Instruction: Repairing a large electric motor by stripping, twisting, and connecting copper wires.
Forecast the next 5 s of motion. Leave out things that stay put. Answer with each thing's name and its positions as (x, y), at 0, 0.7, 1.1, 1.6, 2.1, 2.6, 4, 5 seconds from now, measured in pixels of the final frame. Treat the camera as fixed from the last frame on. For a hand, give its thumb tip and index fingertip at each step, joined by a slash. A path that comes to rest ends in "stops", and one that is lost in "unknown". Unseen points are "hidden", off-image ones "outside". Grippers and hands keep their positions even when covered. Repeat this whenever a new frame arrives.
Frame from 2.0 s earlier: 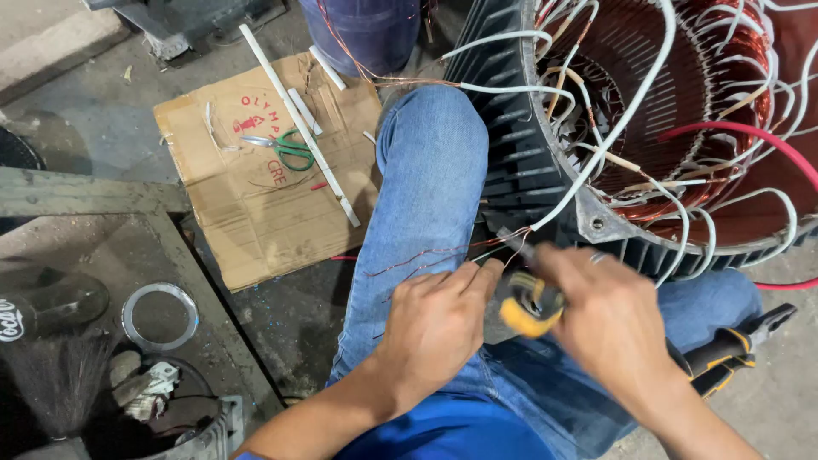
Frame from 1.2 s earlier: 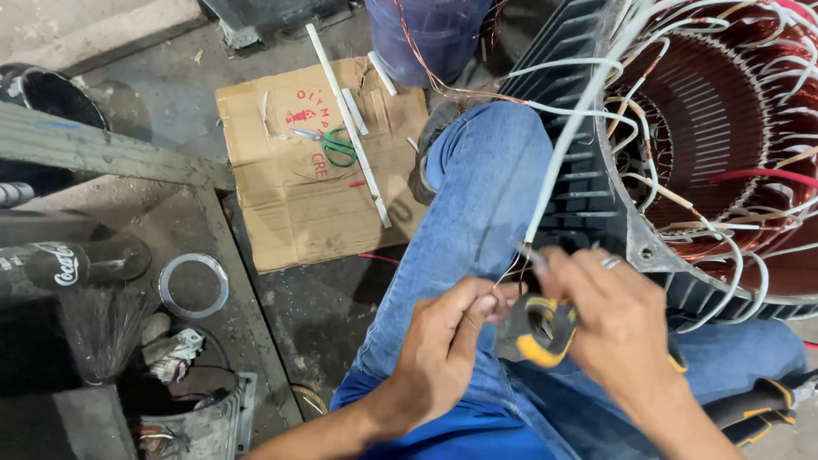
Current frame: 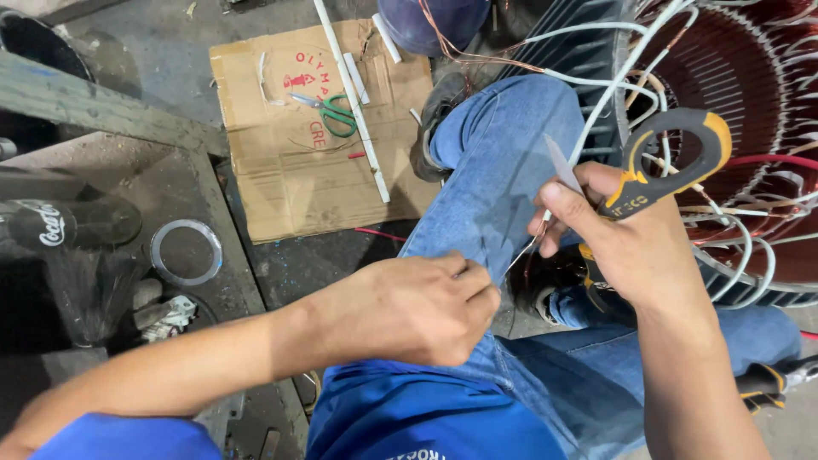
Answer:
yellow and black scissors: (633, 189) (654, 204) (571, 330) (588, 318) (584, 338) (679, 312) (493, 344) (538, 341)
white-sleeved copper wire lead: (588, 128) (624, 113) (629, 151) (600, 153) (610, 163) (592, 179) (524, 180) (519, 187)
left hand: (471, 311)/(461, 304) (458, 257)/(482, 282) (463, 278)/(487, 313) (458, 276)/(465, 312) (460, 287)/(466, 322) (432, 288)/(439, 329) (436, 323)/(456, 305) (436, 339)/(446, 311)
right hand: (552, 191)/(546, 212) (591, 179)/(568, 175) (562, 284)/(577, 277) (573, 269)/(589, 268) (567, 294)/(582, 287) (626, 272)/(652, 248) (472, 296)/(483, 295) (511, 292)/(516, 286)

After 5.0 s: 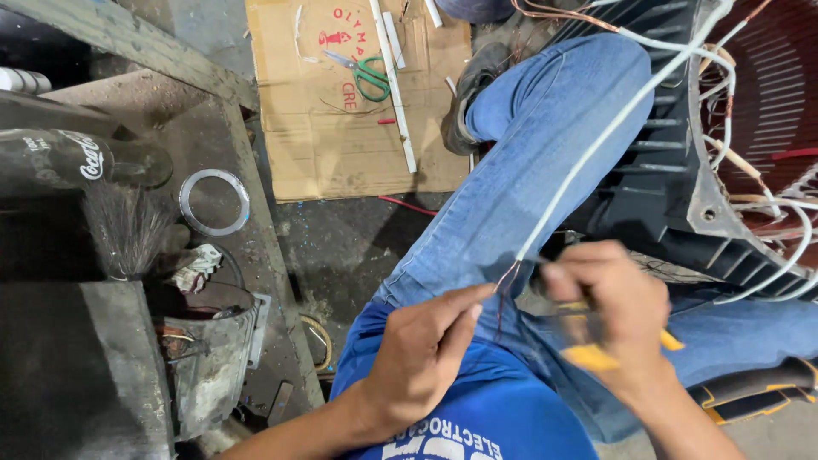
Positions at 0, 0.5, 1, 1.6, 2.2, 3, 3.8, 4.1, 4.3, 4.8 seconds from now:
yellow and black scissors: (582, 326) (685, 260) (672, 239) (559, 377) (566, 341) (570, 357) (626, 262) (661, 215) (617, 189) (607, 208)
white-sleeved copper wire lead: (582, 164) (659, 169) (646, 132) (597, 191) (577, 179) (576, 188) (643, 177) (657, 142) (606, 120) (623, 101)
left hand: (476, 316)/(490, 288) (484, 353)/(524, 326) (497, 307)/(502, 284) (447, 327)/(463, 354) (447, 340)/(458, 373) (440, 318)/(443, 366) (402, 237)/(435, 263) (363, 268)/(394, 274) (484, 301)/(512, 265) (468, 256)/(496, 225)
right hand: (554, 275)/(562, 268) (607, 241)/(640, 213) (602, 217)/(631, 178) (540, 328)/(556, 317) (556, 298)/(565, 281) (548, 307)/(557, 298) (556, 244)/(602, 217) (587, 198)/(631, 162) (541, 187)/(570, 139) (545, 182)/(582, 154)

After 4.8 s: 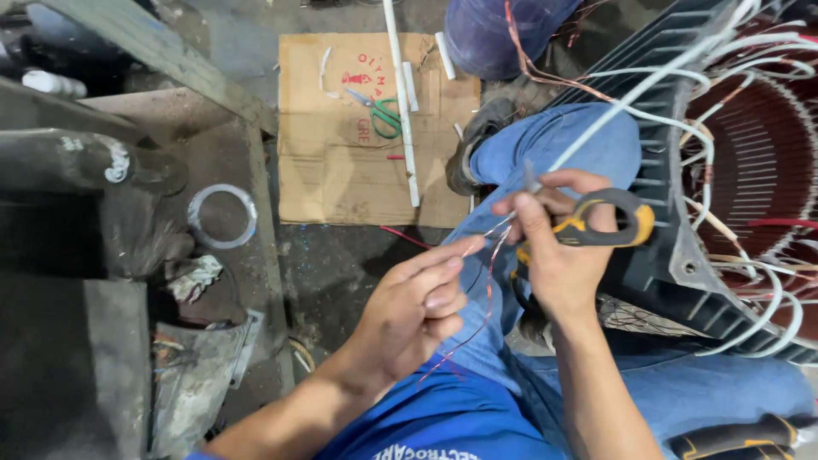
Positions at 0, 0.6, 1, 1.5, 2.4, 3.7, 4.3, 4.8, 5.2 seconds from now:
yellow and black scissors: (575, 226) (527, 316) (528, 329) (568, 309) (597, 265) (533, 325) (535, 339) (537, 346) (539, 345)
white-sleeved copper wire lead: (585, 135) (550, 169) (552, 176) (567, 184) (581, 165) (546, 188) (555, 199) (547, 200) (552, 213)
left hand: (453, 266)/(479, 241) (456, 307)/(480, 284) (459, 310)/(481, 287) (467, 320)/(487, 287) (478, 316)/(466, 287) (432, 294)/(475, 312) (485, 310)/(496, 304) (473, 313)/(489, 312) (485, 318)/(494, 313)
right hand: (522, 202)/(553, 179) (517, 275)/(529, 263) (511, 290)/(523, 281) (513, 299)/(545, 270) (542, 253)/(584, 245) (502, 310)/(519, 277) (506, 323)/(521, 292) (517, 300)/(528, 293) (516, 349)/(522, 296)

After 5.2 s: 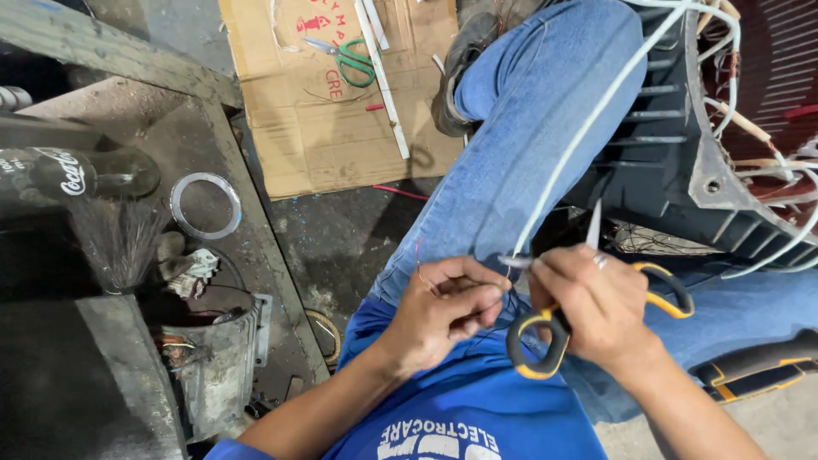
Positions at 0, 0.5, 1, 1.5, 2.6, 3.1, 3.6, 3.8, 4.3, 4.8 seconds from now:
yellow and black scissors: (556, 319) (562, 321) (682, 175) (633, 160) (564, 229) (658, 173) (601, 232) (616, 284) (558, 248) (559, 249)
white-sleeved copper wire lead: (562, 161) (598, 160) (657, 58) (618, 24) (553, 72) (619, 58) (597, 66) (621, 90) (583, 82) (596, 94)
left hand: (494, 290)/(503, 283) (508, 299)/(514, 282) (484, 263)/(410, 168) (469, 192)/(487, 166) (457, 239)/(483, 221) (472, 348)/(536, 298) (408, 243)/(441, 291) (410, 220)/(447, 270) (464, 188)/(463, 220) (506, 210)/(525, 196)
right hand: (529, 327)/(533, 263) (530, 295)/(553, 268) (597, 149)/(629, 95) (548, 138)/(592, 70) (529, 181)/(549, 167) (573, 182)/(570, 139) (537, 192)/(558, 166) (591, 228)/(609, 218) (541, 204)/(541, 198) (545, 205)/(548, 195)

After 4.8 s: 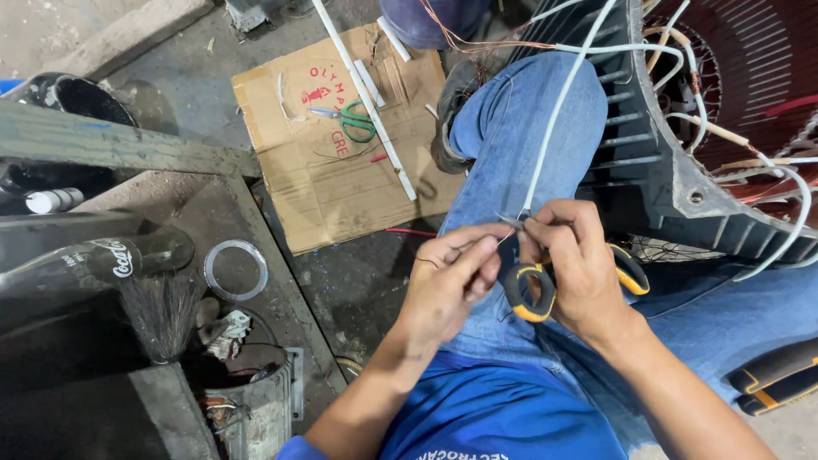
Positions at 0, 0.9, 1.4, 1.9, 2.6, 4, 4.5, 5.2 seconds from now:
yellow and black scissors: (543, 271) (562, 293) (633, 223) (565, 167) (516, 284) (725, 304) (723, 393) (676, 342)
white-sleeved copper wire lead: (550, 128) (559, 139) (593, 97) (525, 48) (509, 89) (650, 119) (701, 175) (628, 156)
left hand: (490, 241)/(506, 226) (499, 262)/(517, 248) (516, 326)/(499, 282) (444, 242)/(451, 204) (439, 252)/(458, 231) (619, 277)/(636, 221) (682, 294)/(710, 270) (590, 300)/(603, 292)
right hand: (524, 232)/(524, 223) (526, 255)/(535, 246) (565, 205)/(579, 170) (500, 152)/(524, 108) (488, 243)/(484, 239) (648, 286)/(681, 223) (643, 353)/(709, 316) (606, 312)/(655, 293)

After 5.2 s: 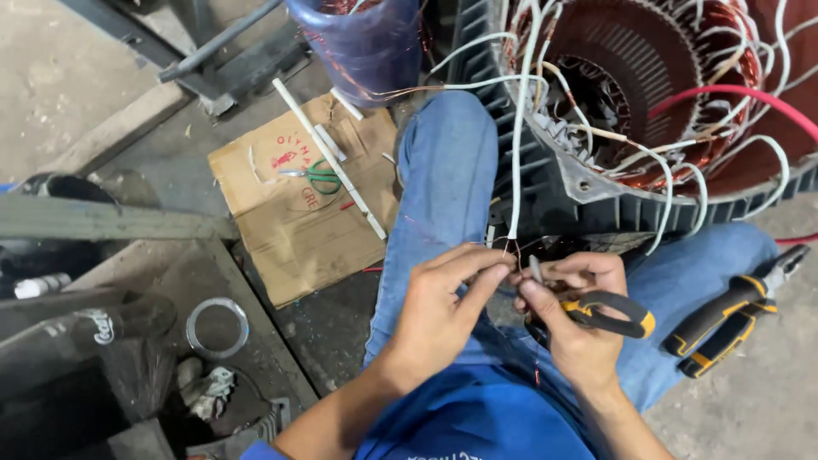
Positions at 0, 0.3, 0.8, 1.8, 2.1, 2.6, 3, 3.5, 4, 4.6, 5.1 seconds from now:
yellow and black scissors: (588, 309) (569, 310) (529, 193) (505, 300) (505, 307) (513, 321) (510, 317) (576, 251) (549, 204) (590, 267) (503, 294)
white-sleeved copper wire lead: (518, 153) (510, 143) (473, 120) (483, 139) (488, 145) (494, 157) (488, 154) (499, 145) (475, 121) (489, 145) (457, 155)
left hand: (500, 273)/(511, 265) (472, 270)/(485, 257) (452, 259)/(473, 249) (452, 277)/(464, 267) (459, 280)/(467, 268) (465, 291)/(476, 288) (462, 287)/(468, 281) (472, 275)/(492, 270) (442, 334)/(439, 323) (379, 256)/(407, 274) (391, 281)/(417, 297)
right hand: (530, 292)/(566, 269) (525, 296)/(536, 277) (467, 196)/(486, 142) (477, 310)/(488, 248) (473, 314)/(492, 253) (481, 333)/(507, 272) (476, 328)/(501, 271) (515, 249)/(524, 182) (485, 208)/(485, 164) (536, 218)/(540, 192) (485, 260)/(494, 252)

